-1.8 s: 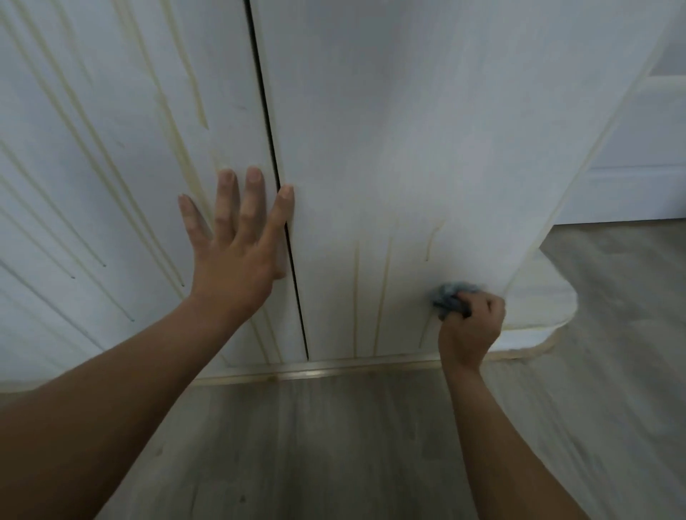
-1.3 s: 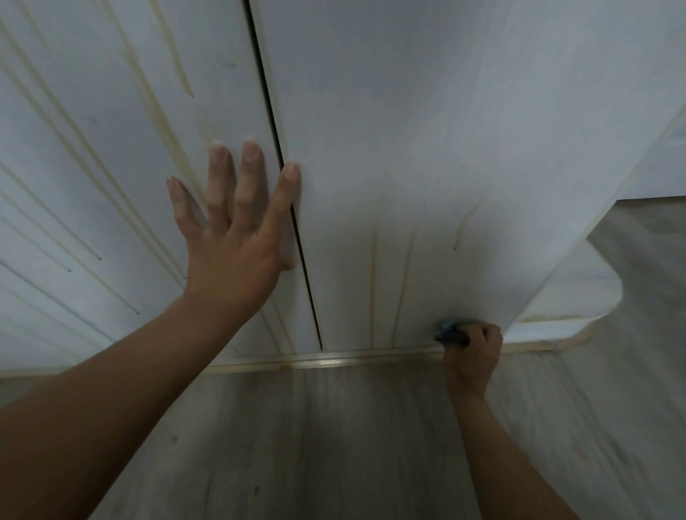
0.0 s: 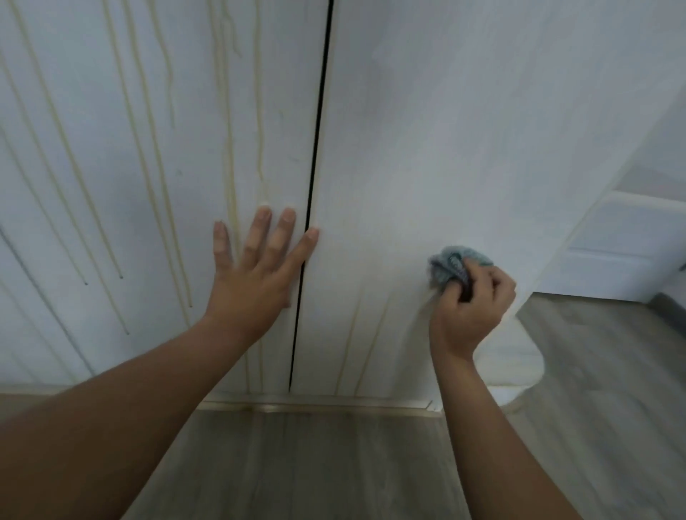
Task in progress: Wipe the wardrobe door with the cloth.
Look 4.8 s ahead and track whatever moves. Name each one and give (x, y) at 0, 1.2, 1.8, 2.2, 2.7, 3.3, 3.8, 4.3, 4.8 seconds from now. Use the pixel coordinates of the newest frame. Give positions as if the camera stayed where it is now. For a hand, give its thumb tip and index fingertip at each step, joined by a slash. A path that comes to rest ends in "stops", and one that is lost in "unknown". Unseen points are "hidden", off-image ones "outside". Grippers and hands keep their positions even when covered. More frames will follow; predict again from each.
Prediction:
blue-green knitted cloth: (456, 268) (441, 260) (436, 305) (400, 356) (395, 353) (395, 371) (426, 246) (407, 279) (380, 342)
left hand: (278, 300)/(304, 224) (282, 299)/(303, 224) (276, 280)/(304, 224) (275, 277)/(303, 220) (276, 284)/(306, 225) (278, 282)/(304, 225) (281, 272)/(300, 224) (279, 279)/(303, 224) (277, 283)/(304, 225)
right hand: (464, 284)/(465, 264) (456, 274)/(448, 250) (450, 318)/(444, 296) (400, 370)/(406, 352) (395, 356)/(400, 349) (403, 369)/(405, 366) (428, 256)/(438, 243) (424, 276)/(419, 267) (385, 345)/(384, 337)

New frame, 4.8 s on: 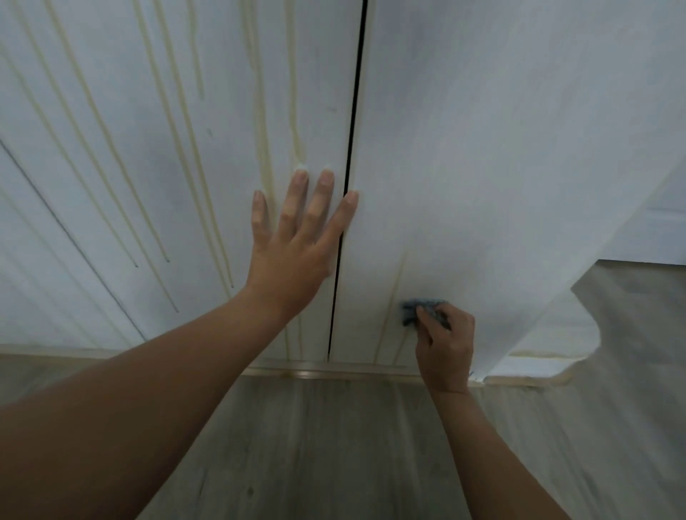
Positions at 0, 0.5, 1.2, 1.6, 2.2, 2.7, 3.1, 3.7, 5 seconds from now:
blue-green knitted cloth: (421, 313) (395, 355) (399, 379) (446, 266) (393, 257) (379, 309) (387, 280) (380, 334) (304, 391)
left hand: (314, 252)/(341, 188) (318, 270)/(340, 195) (317, 278)/(343, 195) (312, 266)/(341, 193) (316, 258)/(342, 194) (308, 241)/(342, 191) (310, 250)/(342, 200) (310, 252)/(343, 200) (296, 273)/(340, 232)
right hand: (427, 315)/(426, 308) (397, 357)/(398, 353) (403, 390)/(395, 381) (454, 279)/(456, 261) (406, 261)/(402, 253) (392, 316)/(386, 308) (399, 282)/(394, 275) (392, 338)/(388, 335) (307, 398)/(301, 391)

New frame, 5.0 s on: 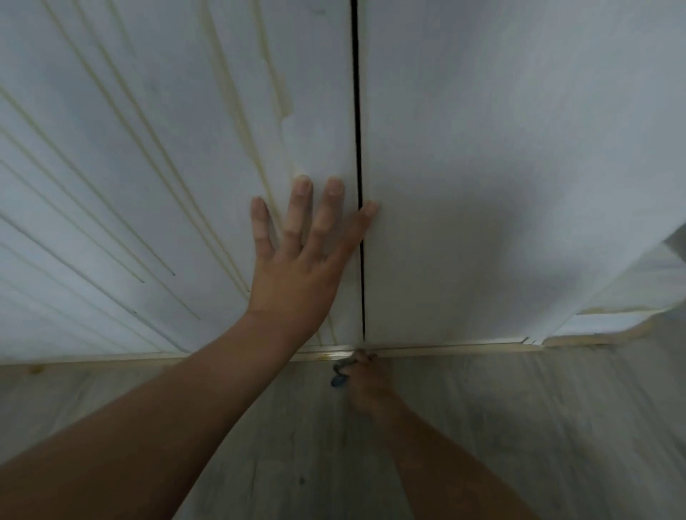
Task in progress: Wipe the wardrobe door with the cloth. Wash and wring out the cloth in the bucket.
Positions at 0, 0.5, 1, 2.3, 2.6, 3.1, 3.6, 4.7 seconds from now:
blue-green knitted cloth: (344, 371) (388, 373) hidden hidden hidden hidden outside outside
left hand: (314, 255)/(360, 199) (314, 329)/(319, 334) unknown
right hand: (348, 379)/(341, 372) (391, 366)/(393, 370) unknown

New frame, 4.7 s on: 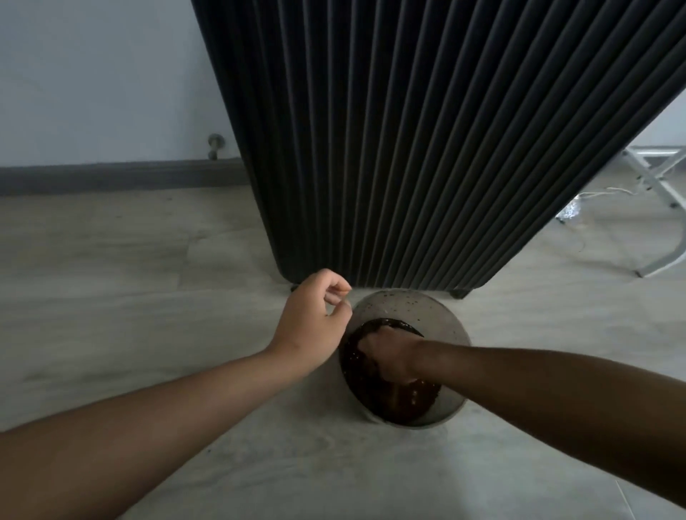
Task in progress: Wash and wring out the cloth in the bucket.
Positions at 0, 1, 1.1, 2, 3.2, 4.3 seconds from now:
blue-green knitted cloth: (371, 348) (399, 346) (394, 349) (391, 354) (390, 336) (408, 319)
left hand: (345, 301)/(351, 292) (390, 354)/(386, 335) (392, 345)/(397, 343) (385, 358)/(386, 332) (363, 316)/(385, 305) (404, 327)/(411, 318)
right hand: (378, 366)/(368, 360) (394, 328)/(401, 330) (388, 311)/(389, 332) (402, 287)/(404, 323) (390, 353)/(370, 355) (393, 371)/(369, 349)

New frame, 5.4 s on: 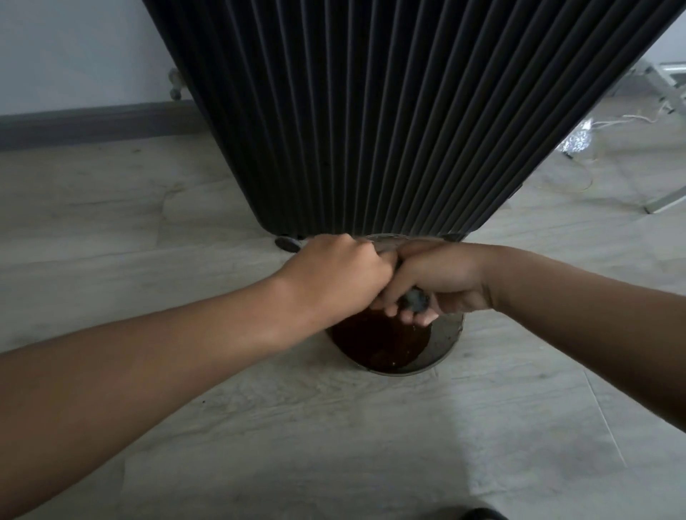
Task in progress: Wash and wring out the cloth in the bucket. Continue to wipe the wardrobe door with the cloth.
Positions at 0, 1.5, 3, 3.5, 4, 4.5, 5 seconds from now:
left hand: (382, 264)/(385, 250) (381, 314)/(383, 311) unknown
right hand: (378, 310)/(367, 302) (379, 288)/(390, 289) unknown

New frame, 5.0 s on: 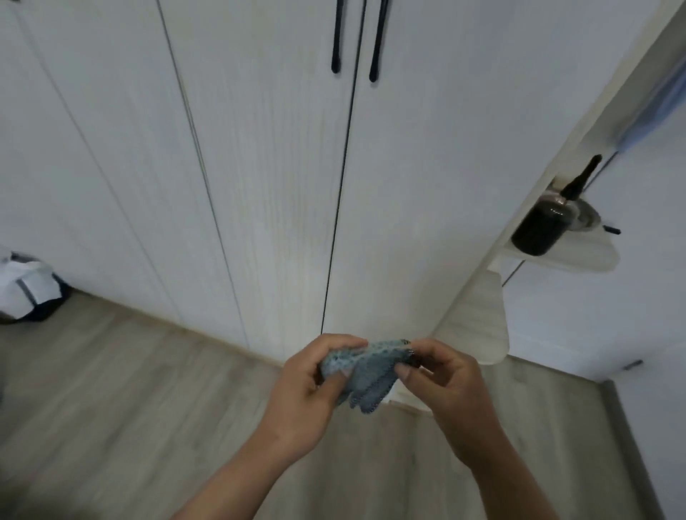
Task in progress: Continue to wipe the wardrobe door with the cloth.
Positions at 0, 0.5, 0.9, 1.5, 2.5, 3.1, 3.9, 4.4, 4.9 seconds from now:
blue-green knitted cloth: (366, 372) (326, 352) (365, 326) (347, 322) (385, 335) (341, 310) (261, 184) (255, 162) (285, 151)
left hand: (347, 367)/(366, 347) (290, 354)/(318, 345) (349, 331)/(313, 342) (337, 292)/(311, 302) (364, 305)/(372, 301) (306, 274)/(319, 278) (267, 163)/(283, 164) (259, 143)/(277, 128) (297, 126)/(303, 112)
right hand: (396, 368)/(396, 357) (350, 337)/(357, 332) (384, 313)/(400, 305) (365, 309)/(368, 309) (394, 290)/(398, 295) (354, 259)/(322, 274) (264, 174)/(263, 164) (249, 147)/(281, 144) (293, 151)/(294, 142)

